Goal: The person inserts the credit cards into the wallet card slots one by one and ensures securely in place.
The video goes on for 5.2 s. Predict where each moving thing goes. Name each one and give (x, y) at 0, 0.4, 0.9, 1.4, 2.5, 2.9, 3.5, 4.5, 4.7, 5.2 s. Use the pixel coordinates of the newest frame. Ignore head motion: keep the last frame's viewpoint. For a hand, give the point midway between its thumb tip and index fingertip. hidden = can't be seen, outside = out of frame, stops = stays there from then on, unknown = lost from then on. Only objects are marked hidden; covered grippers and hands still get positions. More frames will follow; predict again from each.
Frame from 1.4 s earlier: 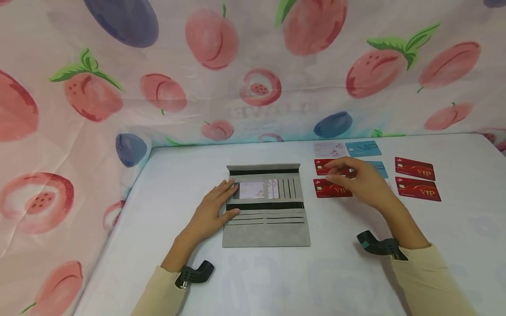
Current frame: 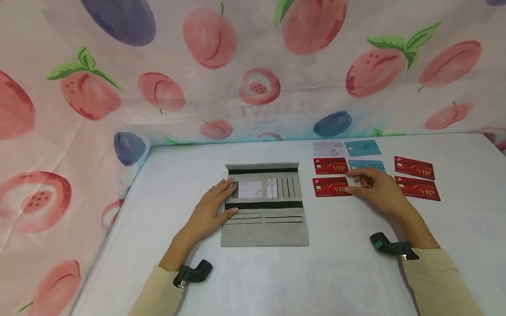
red VIP card: (331, 187) (331, 187) (332, 187) (332, 186) (333, 185) (332, 181) (321, 177) (300, 180) stops
right hand: (347, 182) (346, 183) (345, 185) (345, 184) (348, 181) (348, 175) (334, 171) (312, 179) stops

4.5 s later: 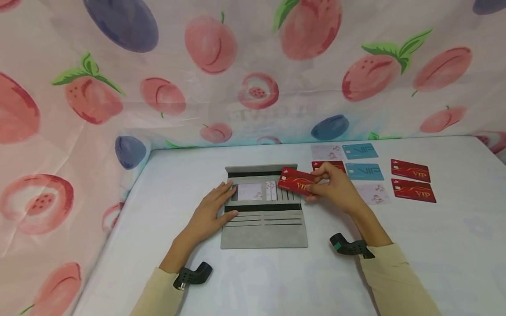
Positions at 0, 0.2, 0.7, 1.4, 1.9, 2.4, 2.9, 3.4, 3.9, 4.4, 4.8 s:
red VIP card: (298, 183) (297, 184) (296, 185) (296, 187) (296, 188) (293, 192) (290, 190) (289, 189) (288, 189) stops
right hand: (311, 181) (309, 182) (308, 184) (308, 186) (307, 188) (304, 190) (301, 184) (300, 184) (299, 183) (295, 185) (293, 186)

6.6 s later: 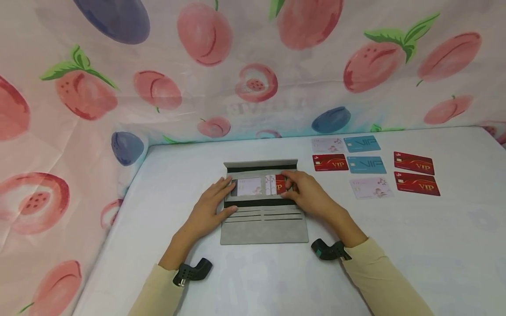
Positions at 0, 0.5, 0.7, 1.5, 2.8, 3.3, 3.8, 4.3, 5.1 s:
right hand: (282, 184) (280, 185) (280, 186) (278, 185) (281, 184) (280, 185) (280, 184) (304, 174) (372, 170)

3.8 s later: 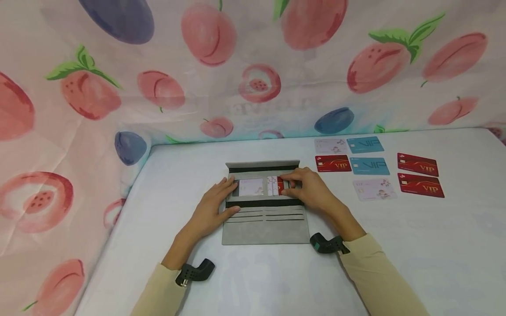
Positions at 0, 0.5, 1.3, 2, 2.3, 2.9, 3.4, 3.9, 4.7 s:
pale pink floral card: (374, 189) (374, 189) (374, 189) (374, 189) (377, 189) (377, 188) (377, 185) (372, 180) (335, 176)
right hand: (282, 185) (307, 175) (375, 171) (385, 183) (383, 185) (384, 188) (385, 185) (378, 177) (342, 174)

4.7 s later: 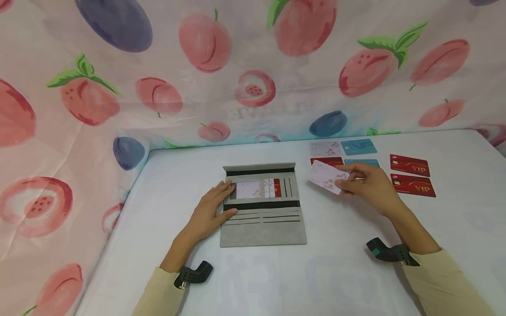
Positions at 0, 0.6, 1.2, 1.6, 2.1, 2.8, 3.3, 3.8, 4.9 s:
pale pink floral card: (329, 177) (302, 182) (299, 183) (299, 185) (297, 189) (294, 190) (293, 188) (293, 187) (288, 188)
right hand: (337, 175) (310, 179) (305, 182) (306, 185) (301, 188) (301, 185) (302, 182) (303, 187) (294, 188)

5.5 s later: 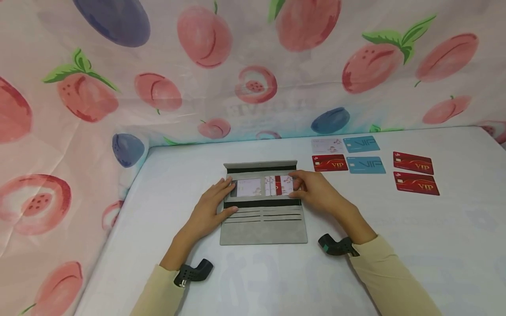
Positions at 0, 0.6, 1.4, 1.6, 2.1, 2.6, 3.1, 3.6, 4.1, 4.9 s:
right hand: (291, 185) (286, 185) (284, 184) (286, 185) (285, 187) (287, 185) (287, 186) (286, 186) (286, 184) (338, 152)

